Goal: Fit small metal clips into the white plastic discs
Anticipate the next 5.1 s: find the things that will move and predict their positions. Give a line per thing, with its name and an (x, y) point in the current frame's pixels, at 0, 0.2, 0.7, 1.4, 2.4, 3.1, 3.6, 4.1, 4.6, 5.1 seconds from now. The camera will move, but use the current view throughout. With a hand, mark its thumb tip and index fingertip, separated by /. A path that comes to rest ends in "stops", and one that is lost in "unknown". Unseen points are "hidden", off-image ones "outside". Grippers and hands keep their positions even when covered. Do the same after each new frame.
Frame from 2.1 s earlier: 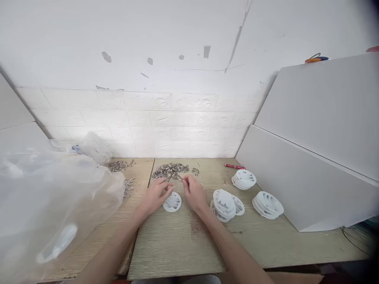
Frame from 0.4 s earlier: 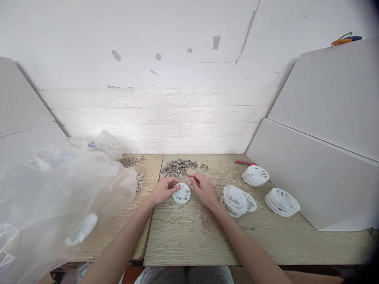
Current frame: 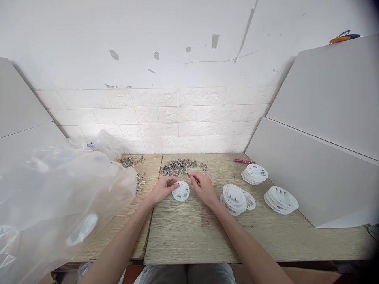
white plastic disc: (181, 191) (181, 190) (180, 189) (172, 178) (172, 176) (179, 187) (180, 185) (178, 183) (178, 184) (176, 187)
left hand: (181, 184)/(181, 184) (181, 185)/(181, 184) (181, 184)/(181, 183) (172, 172)/(171, 170) (172, 173)/(171, 166) (180, 183)/(182, 180) (179, 181)/(182, 180) (177, 176)/(181, 179) (177, 176)/(180, 179) (180, 178)/(180, 180)
right hand: (192, 177)/(188, 179) (192, 177)/(187, 179) (191, 179)/(187, 178) (196, 178)/(192, 177) (196, 176)/(193, 176) (185, 172)/(185, 175) (183, 177)/(180, 179) (182, 175)/(181, 177) (180, 177)/(180, 179) (177, 178)/(180, 177)

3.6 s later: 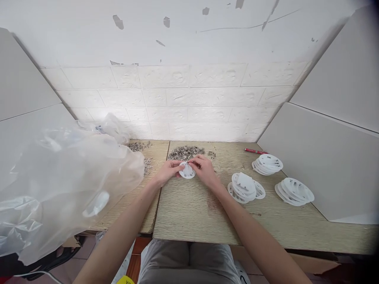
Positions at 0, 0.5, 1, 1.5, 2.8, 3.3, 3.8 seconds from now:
white plastic disc: (188, 170) (186, 169) (186, 169) (184, 172) (187, 163) (180, 164) (178, 169)
slim metal hand tool: hidden hidden hidden hidden (199, 159) (194, 177) (194, 176)
left hand: (187, 166)/(190, 166) (185, 161)/(189, 164) (185, 162)/(188, 165) (188, 164)/(188, 165) (185, 163)/(187, 154) (186, 166)/(188, 160) (184, 166)/(188, 163)
right hand: (191, 163)/(188, 164) (190, 161)/(189, 163) (188, 162)/(188, 165) (185, 163)/(188, 162) (190, 159)/(191, 159) (186, 167)/(183, 171) (184, 168)/(182, 170)

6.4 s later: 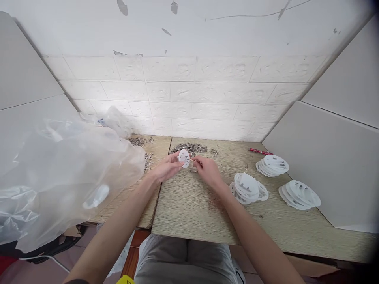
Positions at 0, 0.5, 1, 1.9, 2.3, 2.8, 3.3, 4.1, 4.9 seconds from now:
white plastic disc: (184, 159) (186, 158) (186, 159) (187, 158) (187, 159) (187, 160) (185, 159) (189, 161) (187, 186)
thin pick stick: (191, 159) (192, 160) (192, 161) (192, 162) (191, 162) (193, 162) (195, 162) (198, 159) (195, 171)
left hand: (188, 163)/(191, 154) (188, 164)/(189, 151) (189, 163)/(189, 153) (192, 167)/(189, 152) (192, 167)/(189, 152) (189, 165)/(189, 154) (187, 162)/(187, 154) (189, 161)/(187, 156) (192, 179)/(192, 179)
right hand: (196, 163)/(190, 162) (196, 163)/(189, 163) (196, 163)/(188, 163) (197, 165)/(190, 164) (197, 167)/(190, 165) (197, 164)/(191, 166) (198, 163)/(195, 164) (194, 158)/(193, 159) (193, 179)/(195, 182)

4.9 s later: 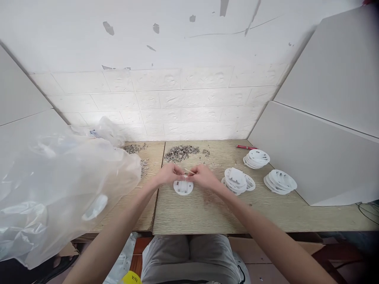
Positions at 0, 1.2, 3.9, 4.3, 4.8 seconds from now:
white plastic disc: (184, 186) (190, 191) hidden (185, 165) (186, 165)
thin pick stick: (189, 171) (198, 180) hidden hidden hidden
right hand: (188, 179)/(190, 182) (194, 180)/(195, 185) (166, 158)/(161, 160) (196, 155)/(193, 154) (191, 159)/(188, 158)

